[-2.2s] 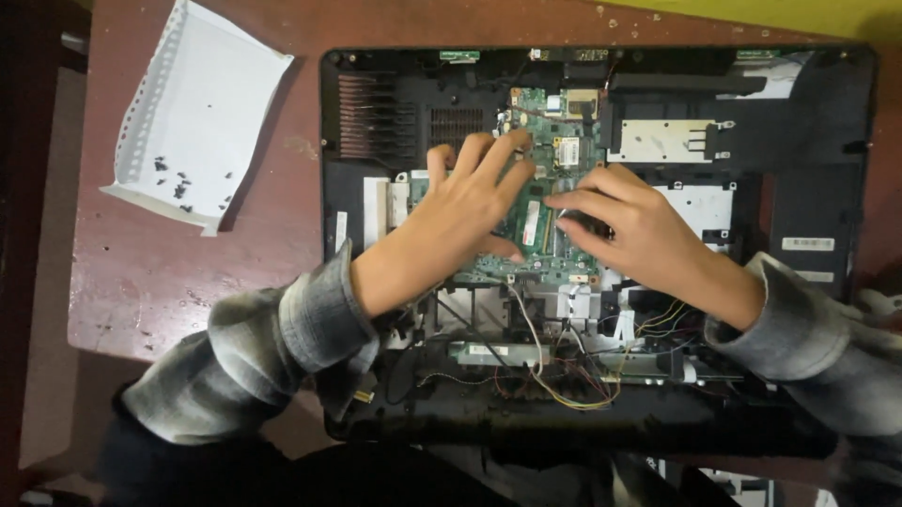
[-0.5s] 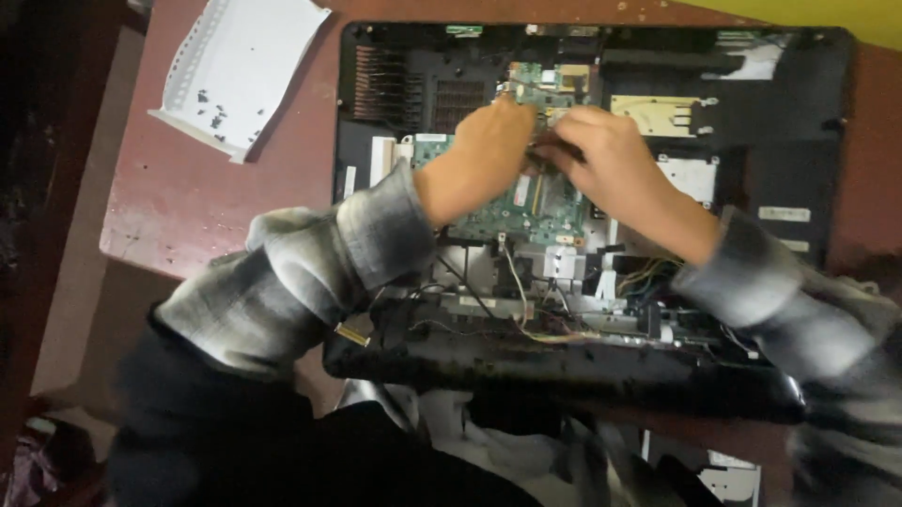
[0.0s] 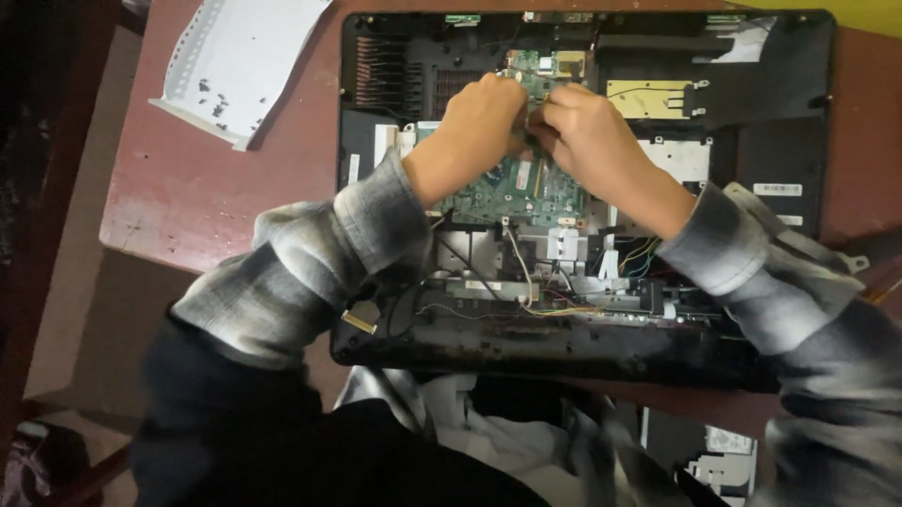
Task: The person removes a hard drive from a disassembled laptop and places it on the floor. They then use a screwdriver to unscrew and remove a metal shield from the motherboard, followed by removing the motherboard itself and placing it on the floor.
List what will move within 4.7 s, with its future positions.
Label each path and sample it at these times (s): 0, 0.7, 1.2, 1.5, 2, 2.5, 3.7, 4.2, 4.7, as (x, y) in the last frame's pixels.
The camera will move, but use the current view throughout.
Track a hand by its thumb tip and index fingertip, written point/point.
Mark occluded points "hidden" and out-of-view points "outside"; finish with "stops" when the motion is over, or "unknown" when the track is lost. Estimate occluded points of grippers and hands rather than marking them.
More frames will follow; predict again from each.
green RAM module: (524, 172) (512, 153) (548, 225) (710, 506) outside (674, 389) (693, 374) stops
left hand: (522, 156)/(511, 126) (512, 153)/(488, 124) (540, 229)/(540, 184) outside/(705, 490) outside/(703, 502) (633, 380)/(632, 375) (636, 420)/(637, 418) (480, 465)/(494, 454) (343, 253)/(334, 221)
right hand: (535, 132)/(536, 130) (531, 124)/(532, 127) (601, 233)/(590, 208) outside/(745, 494) outside (678, 395)/(685, 389) (685, 391)/(690, 388) outside unknown

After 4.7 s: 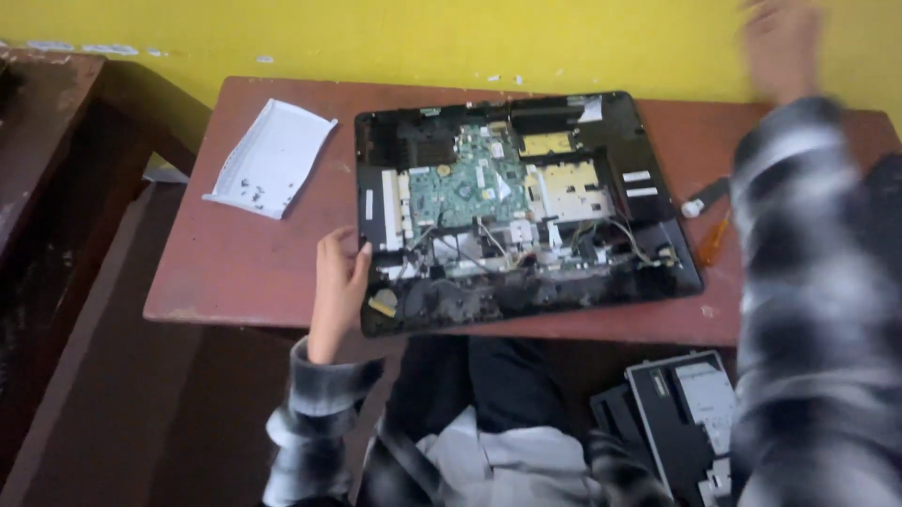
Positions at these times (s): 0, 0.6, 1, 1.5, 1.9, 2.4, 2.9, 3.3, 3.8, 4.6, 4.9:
left hand: (366, 248)/(355, 232) (360, 233)/(361, 218) (500, 186)/(517, 156) (488, 213)/(503, 187) (489, 219)/(507, 188) (486, 199)/(500, 184) (490, 159)/(488, 145) (490, 157)/(490, 149) (491, 154)/(490, 147) (484, 119)/(486, 119) (455, 122)/(453, 125)

